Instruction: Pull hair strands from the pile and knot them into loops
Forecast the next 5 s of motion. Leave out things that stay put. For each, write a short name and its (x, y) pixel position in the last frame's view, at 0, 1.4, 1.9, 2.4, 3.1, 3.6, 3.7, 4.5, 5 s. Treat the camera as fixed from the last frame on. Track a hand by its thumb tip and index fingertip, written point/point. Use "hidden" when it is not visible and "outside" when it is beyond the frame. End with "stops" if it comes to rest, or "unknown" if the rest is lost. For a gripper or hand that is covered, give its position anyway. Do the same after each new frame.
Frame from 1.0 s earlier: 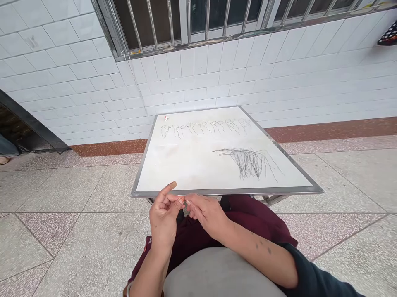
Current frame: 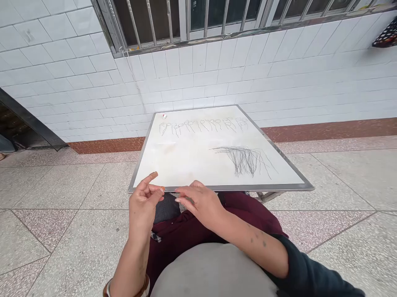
thin dark strand: (171, 194) (176, 196) (173, 199) (177, 199) (226, 153) (233, 154) (231, 154) (224, 159) (224, 159)
left hand: (165, 187)/(157, 173) (170, 189)/(163, 178) (155, 188)/(147, 180) (161, 185)/(154, 174) (169, 180)/(167, 176) (152, 176)/(150, 173) (151, 176)/(150, 174) (152, 178)/(150, 175) (153, 179)/(152, 175)
right hand: (179, 198)/(176, 194) (181, 200)/(178, 205) (188, 206)/(185, 213) (181, 201)/(179, 201) (228, 158)/(228, 160) (234, 156)/(233, 157) (235, 156)/(233, 156) (179, 140)/(178, 140) (177, 139)/(179, 139)

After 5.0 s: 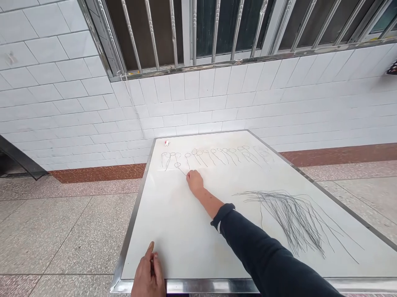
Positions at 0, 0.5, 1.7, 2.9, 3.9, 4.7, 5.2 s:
thin looped strand: (182, 171) (182, 246) outside outside outside outside outside
left hand: (155, 256)/(151, 244) (154, 263)/(151, 247) outside outside unknown
right hand: (185, 175)/(187, 175) (195, 262)/(198, 271) outside outside outside outside outside

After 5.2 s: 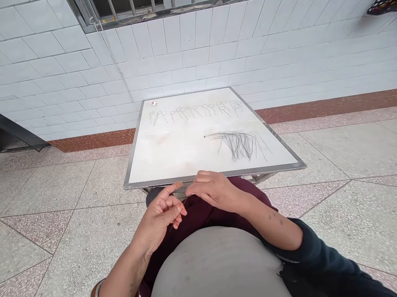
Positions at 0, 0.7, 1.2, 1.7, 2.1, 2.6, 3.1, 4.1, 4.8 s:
thin looped strand: (184, 201) (182, 205) (184, 199) (183, 197) (179, 195) (182, 190) (181, 180) (175, 180) (174, 179)
left hand: (184, 202)/(181, 184) (187, 204)/(181, 182) (180, 200)/(176, 180) (179, 195)/(172, 175) (178, 195)/(172, 173) (177, 191)/(178, 167) (181, 176)/(178, 162) (165, 163)/(160, 153) (161, 162)/(155, 153)
right hand: (195, 189)/(188, 195) (191, 195)/(187, 203) (190, 193)/(185, 195) (186, 193)/(183, 198) (182, 194)/(181, 197) (183, 191)/(186, 189) (184, 183)/(184, 185) (184, 189)/(183, 194) (191, 191)/(186, 195)

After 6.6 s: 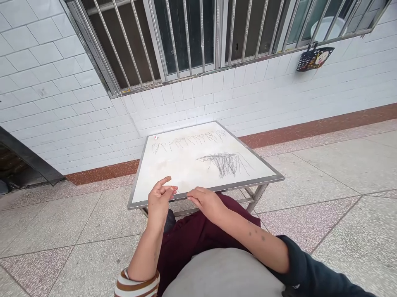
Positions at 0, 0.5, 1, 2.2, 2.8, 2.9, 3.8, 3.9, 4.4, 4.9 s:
thin looped strand: (182, 196) (197, 172) (213, 159) hidden hidden hidden hidden hidden hidden hidden
thin strand with small loop: hidden hidden hidden (161, 149) (163, 159) (167, 163) (179, 171) (179, 167) (171, 184) (177, 185)
thin strand with large loop: hidden hidden hidden (155, 149) (157, 157) (160, 162) (169, 181) stops
left hand: (175, 186)/(171, 178) (178, 190)/(171, 182) (162, 188)/(161, 185) (157, 191)/(157, 187) (157, 191)/(158, 186) (157, 191)/(158, 186) (158, 189)/(153, 184) (157, 188)/(152, 183) (165, 182)/(162, 178) (171, 185)/(169, 179)
right hand: (190, 198)/(188, 199) (209, 187)/(208, 190) (214, 165)/(215, 168) (155, 159)/(154, 155) (157, 173)/(159, 167) (161, 180)/(163, 173) (183, 175)/(182, 176) (183, 174)/(182, 175) (177, 189)/(178, 192) (178, 187)/(177, 187)

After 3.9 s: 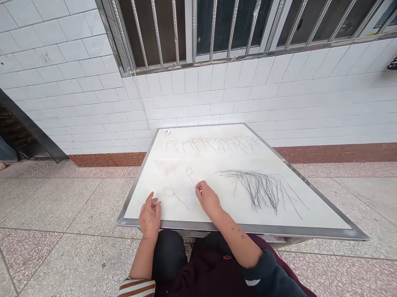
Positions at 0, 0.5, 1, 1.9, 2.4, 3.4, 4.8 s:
thin strand with small loop: (193, 179) (181, 211) (191, 221) (202, 226) (205, 228) (204, 242) (208, 229)
left hand: (159, 202)/(153, 194) (173, 207)/(169, 197) (181, 222)/(179, 206) (192, 230)/(189, 209) (197, 244)/(193, 215) (203, 249)/(201, 224) (202, 235)/(196, 211)
right hand: (197, 190)/(195, 191) (190, 226)/(190, 229) (192, 227)/(191, 224) (203, 221)/(197, 221) (211, 225)/(205, 228) (213, 244)/(206, 253) (220, 227)/(213, 229)

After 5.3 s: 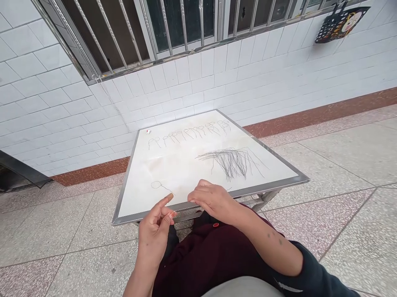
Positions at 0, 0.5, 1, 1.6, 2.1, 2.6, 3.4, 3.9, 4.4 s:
thin strand with small loop: (182, 205) (182, 194) (186, 200) (189, 199) (186, 202) (186, 205) (182, 203) stops
left hand: (173, 211)/(171, 195) (155, 211)/(152, 198) (180, 202)/(181, 186) (183, 204)/(186, 189) (180, 207)/(178, 192) (184, 206)/(179, 190) (181, 199)/(173, 186) (178, 198)/(171, 184) (180, 199)/(174, 186)
right hand: (195, 199)/(190, 205) (200, 187)/(196, 190) (192, 200)/(189, 203) (196, 199)/(191, 201) (191, 200)/(188, 203) (188, 205)/(188, 200) (185, 203)/(182, 210) (181, 205)/(179, 210) (181, 205)/(181, 211)

